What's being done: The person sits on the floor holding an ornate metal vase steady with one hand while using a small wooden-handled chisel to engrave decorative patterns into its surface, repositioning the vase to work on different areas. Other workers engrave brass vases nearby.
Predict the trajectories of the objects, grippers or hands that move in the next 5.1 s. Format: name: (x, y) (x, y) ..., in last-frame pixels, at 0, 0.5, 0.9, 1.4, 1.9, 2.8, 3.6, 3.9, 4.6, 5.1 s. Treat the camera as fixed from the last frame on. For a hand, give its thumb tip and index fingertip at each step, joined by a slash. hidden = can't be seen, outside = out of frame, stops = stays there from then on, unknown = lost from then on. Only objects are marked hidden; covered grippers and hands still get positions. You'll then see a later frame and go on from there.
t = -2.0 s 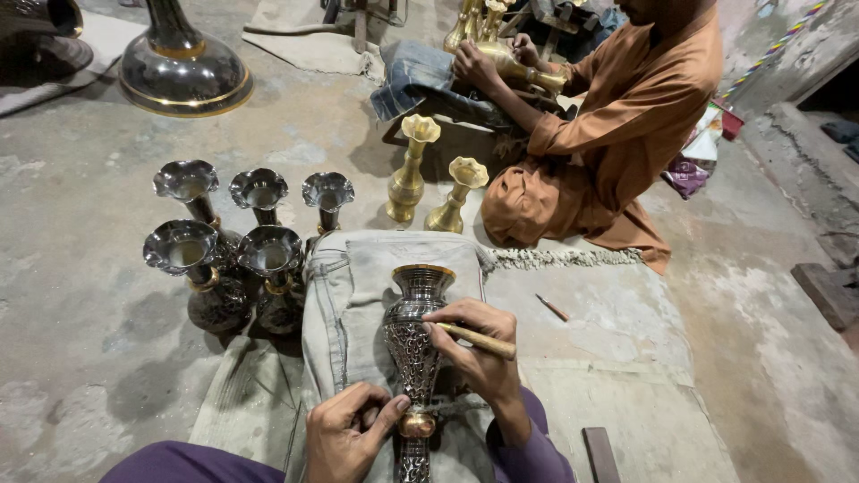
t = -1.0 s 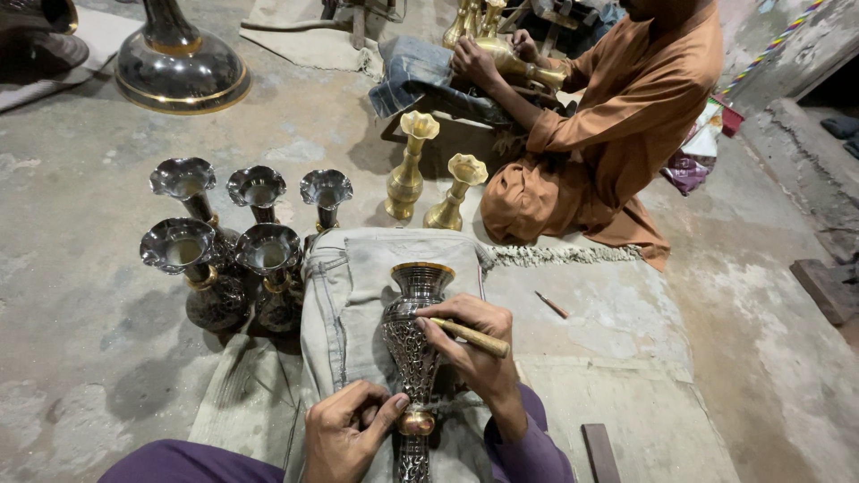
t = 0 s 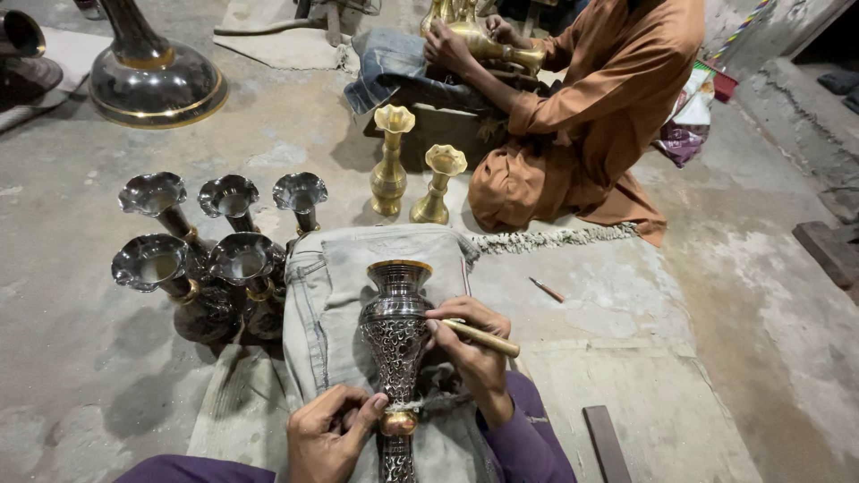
left hand: (379, 398)/(370, 404) (376, 401)/(367, 405) (376, 399)/(366, 404) (375, 398)/(364, 405) (375, 399)/(365, 404) (375, 402)/(360, 405) (459, 450)/(432, 440) (457, 449)/(428, 440) (456, 444)/(434, 437) (456, 442)/(434, 439)

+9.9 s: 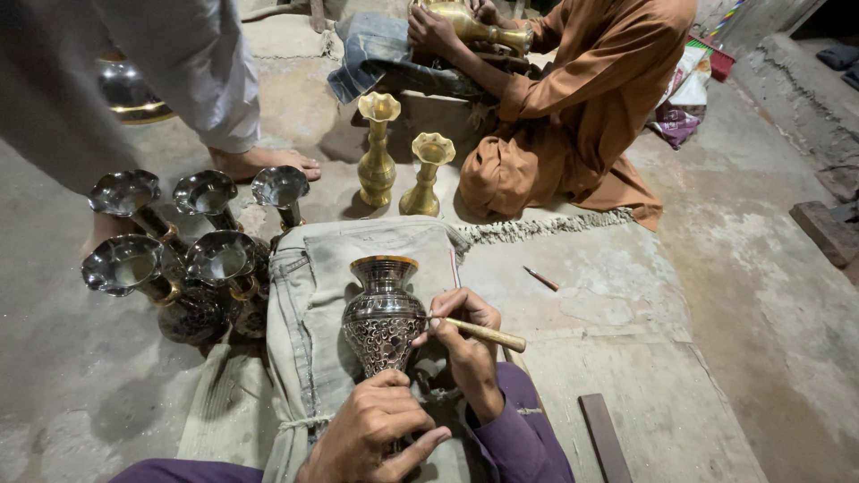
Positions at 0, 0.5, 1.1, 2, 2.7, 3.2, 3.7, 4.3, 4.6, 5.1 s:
chisel with pale wooden handle: (479, 330) (479, 328) (480, 326) (472, 327) (471, 315) (474, 289) (469, 288) stops
right hand: (434, 317)/(437, 316) (435, 314)/(438, 315) (435, 311)/(442, 316) (429, 312)/(431, 309) (432, 298)/(431, 293) (441, 271)/(438, 265) (432, 275)/(431, 267) stops

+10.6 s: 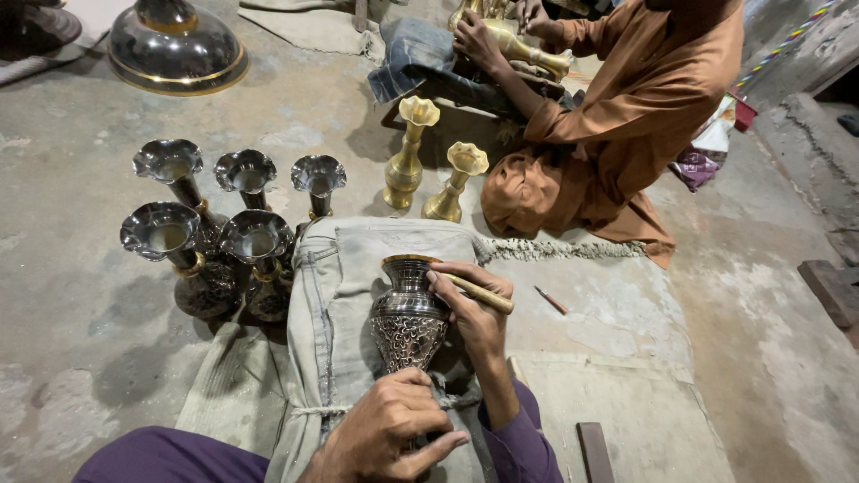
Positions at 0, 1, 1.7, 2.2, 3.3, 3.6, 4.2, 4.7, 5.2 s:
chisel with pale wooden handle: (472, 288) (470, 287) (487, 294) (489, 331) (494, 332) (488, 349) (483, 361) stops
right hand: (434, 276)/(434, 264) (431, 277)/(431, 263) (446, 281)/(443, 269) (447, 315)/(445, 311) (450, 313)/(450, 312) (445, 332)/(446, 330) (442, 350)/(443, 346) (439, 354)/(439, 347) (435, 356)/(434, 348)

